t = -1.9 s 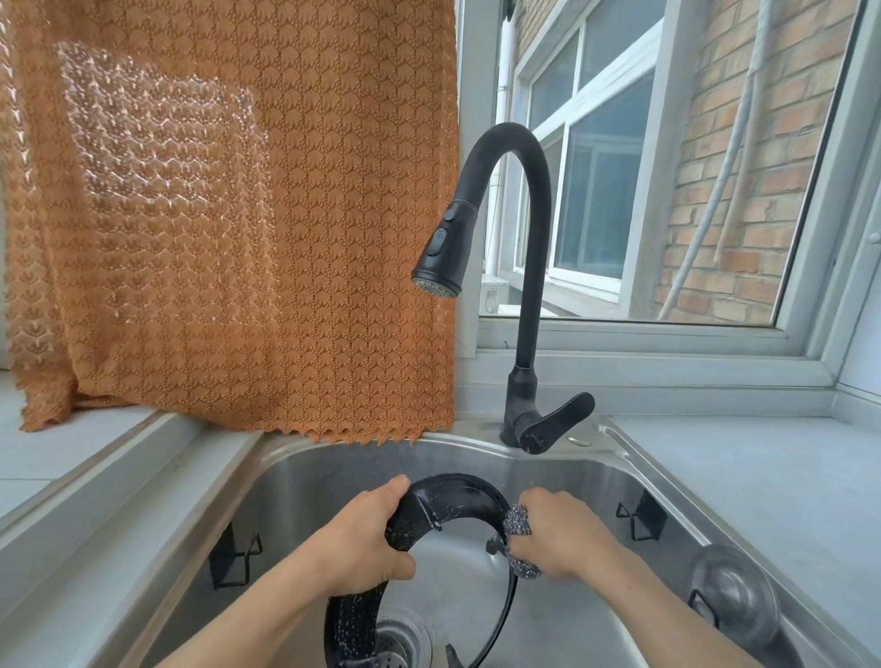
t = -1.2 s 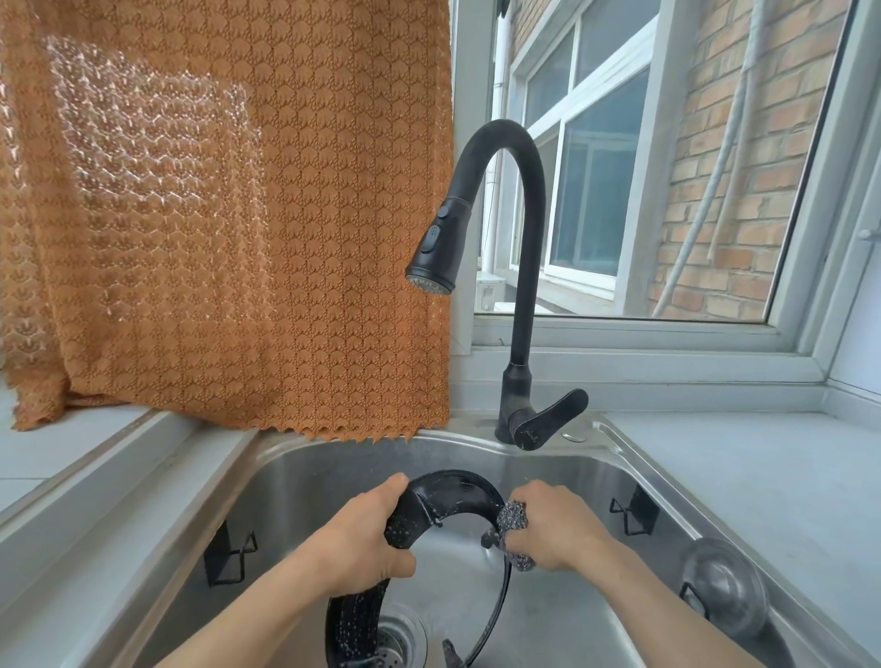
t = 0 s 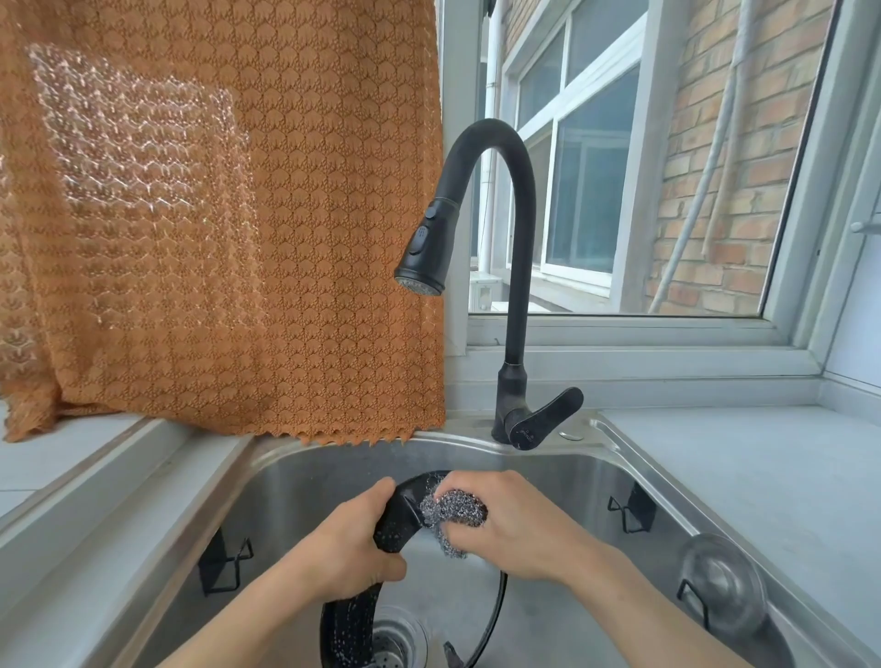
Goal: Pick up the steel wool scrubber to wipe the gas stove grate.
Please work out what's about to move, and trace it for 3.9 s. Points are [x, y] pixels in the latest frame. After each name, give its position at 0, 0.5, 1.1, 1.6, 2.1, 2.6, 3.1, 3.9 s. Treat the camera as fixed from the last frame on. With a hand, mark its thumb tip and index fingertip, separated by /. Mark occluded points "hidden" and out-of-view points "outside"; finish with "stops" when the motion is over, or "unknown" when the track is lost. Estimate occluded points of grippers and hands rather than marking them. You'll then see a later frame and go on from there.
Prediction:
steel wool scrubber: [452, 515] [454, 532] [450, 498] [477, 483] [496, 492] [454, 525] [528, 540] [536, 600]
left hand: [404, 564]/[405, 514] [397, 561]/[395, 513] [405, 576]/[412, 517] [409, 567]/[413, 511] [406, 559]/[404, 475] [400, 559]/[385, 467] [382, 559]/[383, 480] [386, 560]/[380, 469]
right hand: [446, 521]/[433, 501] [451, 545]/[434, 522] [446, 501]/[441, 483] [471, 482]/[478, 470] [494, 492]/[503, 489] [444, 532]/[437, 507] [522, 546]/[522, 501] [541, 619]/[502, 553]

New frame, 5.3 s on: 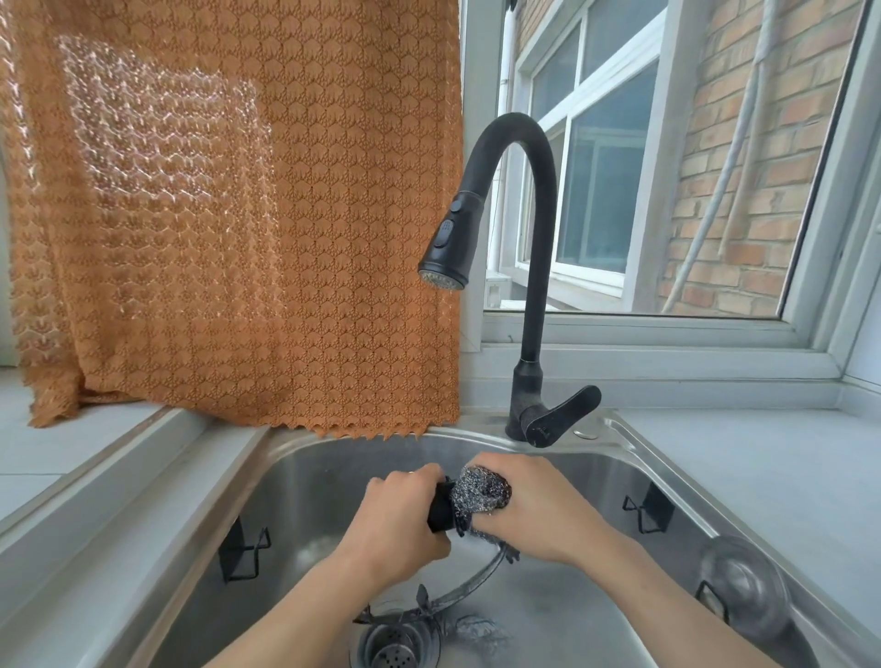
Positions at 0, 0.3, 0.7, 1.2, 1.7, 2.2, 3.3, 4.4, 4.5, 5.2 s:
black round gas stove grate: [435, 558] [419, 562] [420, 566] [420, 572] [414, 570] [423, 575] [423, 573] [428, 574] stops
steel wool scrubber: [479, 493] [480, 485] [466, 490] [470, 488] [512, 511] [479, 482] [525, 501] [519, 486] [525, 497] [481, 473]
left hand: [439, 527]/[438, 499] [412, 525]/[406, 498] [409, 537]/[407, 511] [406, 538]/[410, 509] [392, 543]/[397, 513] [407, 548]/[413, 515] [408, 551]/[420, 518] [422, 554]/[433, 516] stops
right hand: [475, 518]/[464, 491] [479, 505]/[468, 467] [461, 506]/[440, 466] [478, 498]/[449, 461] [517, 521]/[508, 495] [469, 501]/[460, 455] [520, 509]/[531, 495] [517, 496]/[532, 463] [525, 507]/[543, 472] [462, 483]/[487, 450]

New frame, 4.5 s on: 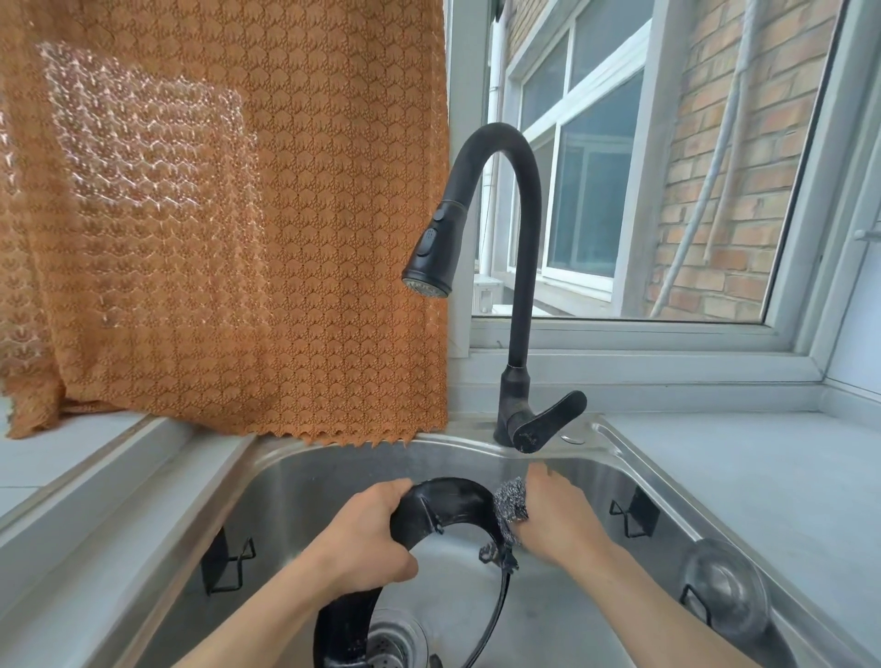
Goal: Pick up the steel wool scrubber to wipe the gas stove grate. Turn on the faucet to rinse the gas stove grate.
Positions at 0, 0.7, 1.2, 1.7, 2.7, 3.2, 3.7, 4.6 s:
black round gas stove grate: [412, 581] [418, 580] [418, 582] [446, 554] [415, 553] [433, 571] [431, 587] [436, 594]
steel wool scrubber: [512, 503] [466, 480] [513, 516] [501, 515] [568, 429] [584, 426] [593, 410] [405, 540]
left hand: [405, 563]/[419, 523] [409, 565]/[413, 524] [397, 559]/[404, 520] [431, 528]/[417, 520] [380, 536]/[387, 514] [383, 554]/[399, 523] [376, 564]/[394, 543] [391, 474]/[422, 532]
right hand: [512, 513]/[530, 478] [448, 491]/[472, 457] [515, 546]/[494, 522] [492, 534]/[509, 524] [547, 428]/[558, 417] [562, 424]/[575, 411] [567, 411]/[587, 398] [393, 553]/[406, 506]

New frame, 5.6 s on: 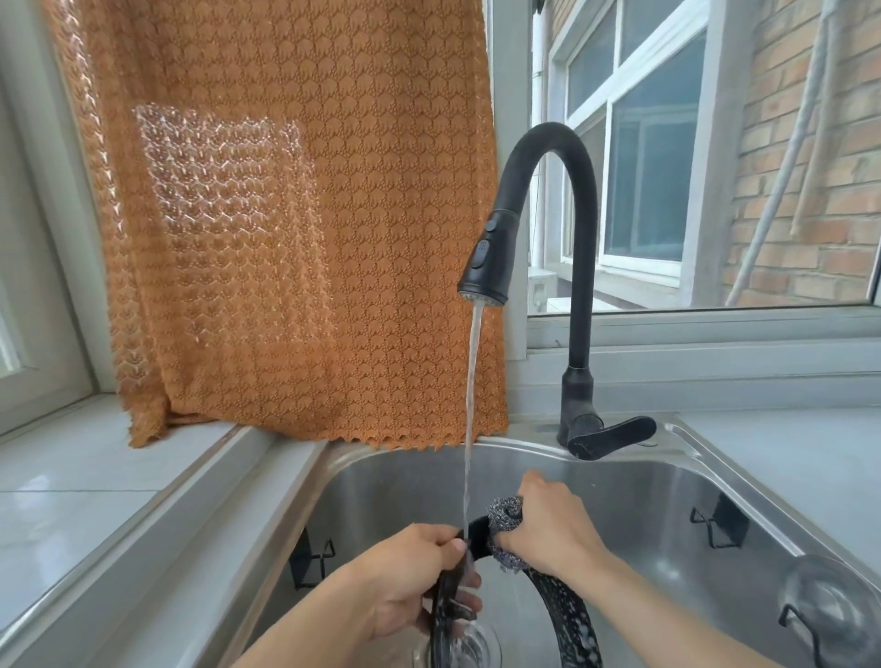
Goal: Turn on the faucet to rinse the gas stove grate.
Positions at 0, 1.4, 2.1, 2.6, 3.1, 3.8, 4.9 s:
black round gas stove grate: [512, 603] [508, 625] [506, 620] [500, 618] stops
steel wool scrubber: [508, 528] [494, 543] [469, 547] [473, 579] [464, 564] [471, 569] [465, 557]
left hand: [456, 543]/[477, 565] [464, 525]/[493, 539] [446, 488]/[484, 530] [440, 471]/[487, 527] [446, 472]/[478, 533] [435, 462]/[485, 520] [444, 467]/[475, 527]
right hand: [496, 532]/[523, 500] [473, 543]/[504, 519] [443, 561]/[474, 524] [477, 566]/[466, 549] [453, 559]/[462, 542] [457, 562]/[453, 538] [447, 544]/[449, 515]

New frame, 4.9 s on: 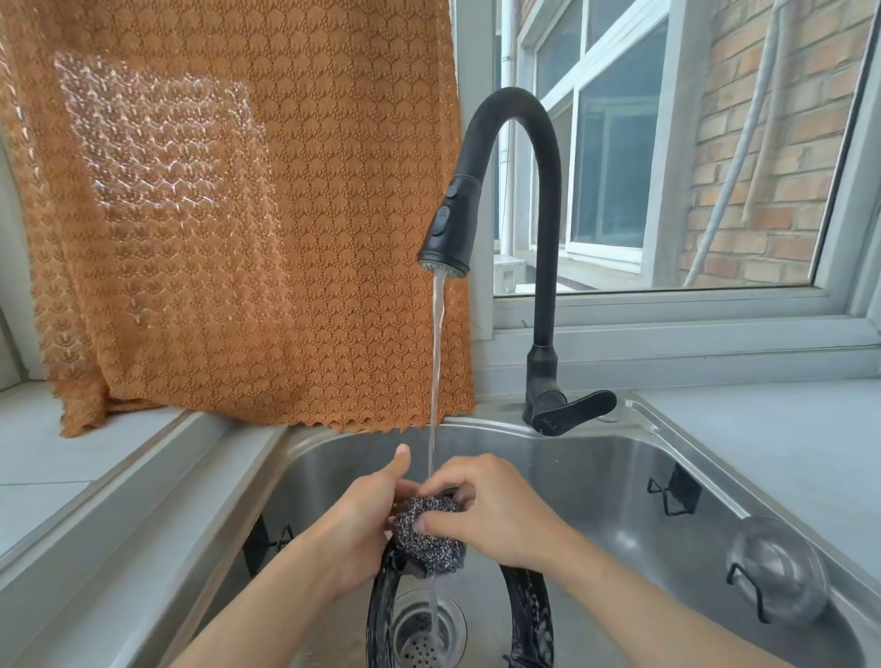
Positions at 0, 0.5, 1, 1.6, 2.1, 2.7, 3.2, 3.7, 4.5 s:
black round gas stove grate: [460, 595] [466, 596] [469, 592] [463, 595] [462, 593] [462, 593] [467, 585] [468, 587] [483, 583]
steel wool scrubber: [428, 534] [445, 556] [454, 530] [454, 552] [442, 520] [444, 532] [473, 511] [463, 526] [470, 514]
left hand: [408, 446]/[439, 506] [427, 508]/[445, 520] [401, 529]/[443, 475] [408, 517]/[443, 479] [398, 518]/[441, 482] [404, 509]/[437, 482] [417, 554]/[438, 504] [422, 549]/[437, 535] [438, 548]/[460, 536]
right hand: [409, 523]/[412, 493] [428, 560]/[431, 526] [433, 525]/[445, 497] [435, 538]/[443, 522] [421, 509]/[427, 489] [420, 521]/[430, 502] [466, 483]/[486, 490] [452, 496]/[475, 490] [481, 484]/[505, 493]

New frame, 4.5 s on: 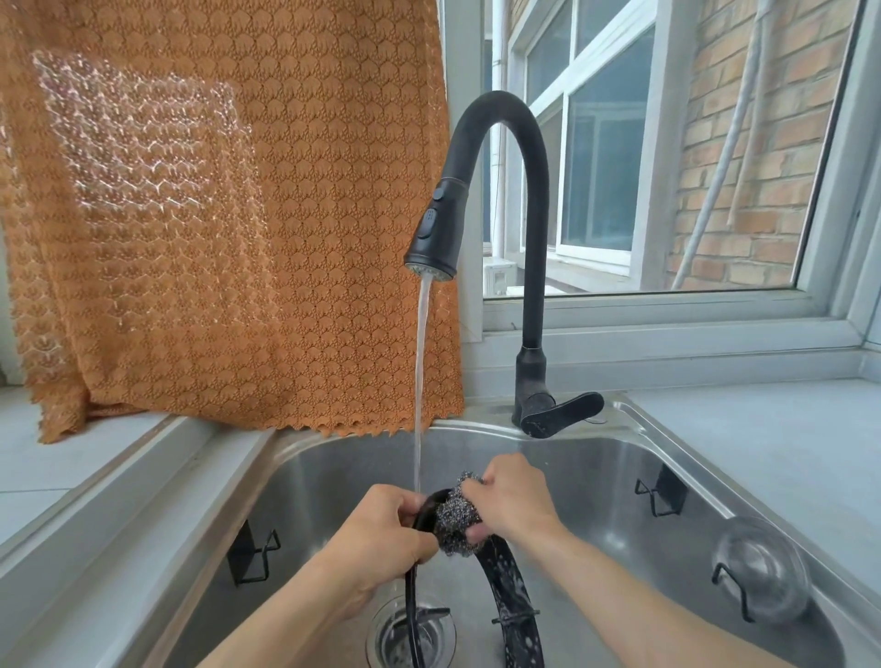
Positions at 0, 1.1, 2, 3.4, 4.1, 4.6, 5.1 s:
black round gas stove grate: [471, 587] [452, 583] [455, 582] [441, 591] [436, 598] [436, 603] [432, 605]
steel wool scrubber: [458, 518] [438, 506] [452, 500] [460, 494] [509, 583] [499, 560] [480, 554]
left hand: [426, 553]/[448, 539] [407, 547]/[428, 534] [412, 549]/[423, 538] [378, 554]/[396, 560] [368, 564]/[426, 538] [389, 543]/[414, 535] [387, 538]/[407, 535]
right hand: [469, 487]/[493, 496] [425, 479]/[434, 472] [447, 481]/[442, 458] [465, 465]/[453, 466] [493, 555]/[494, 529] [473, 531]/[471, 509] [457, 530]/[455, 502]

